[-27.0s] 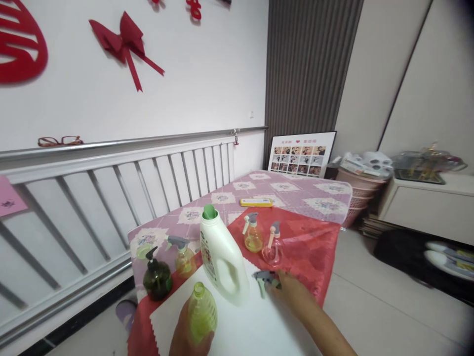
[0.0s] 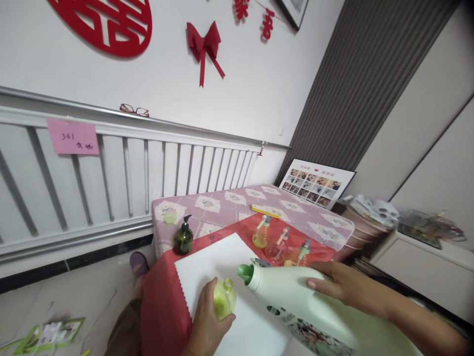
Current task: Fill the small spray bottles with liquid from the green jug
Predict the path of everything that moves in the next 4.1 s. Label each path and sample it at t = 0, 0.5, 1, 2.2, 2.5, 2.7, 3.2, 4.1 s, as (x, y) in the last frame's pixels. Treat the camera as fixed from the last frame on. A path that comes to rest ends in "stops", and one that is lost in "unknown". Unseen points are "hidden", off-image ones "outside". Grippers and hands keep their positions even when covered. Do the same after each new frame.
pale green detergent jug: (298, 286) (314, 309) (310, 306) (307, 300) stops

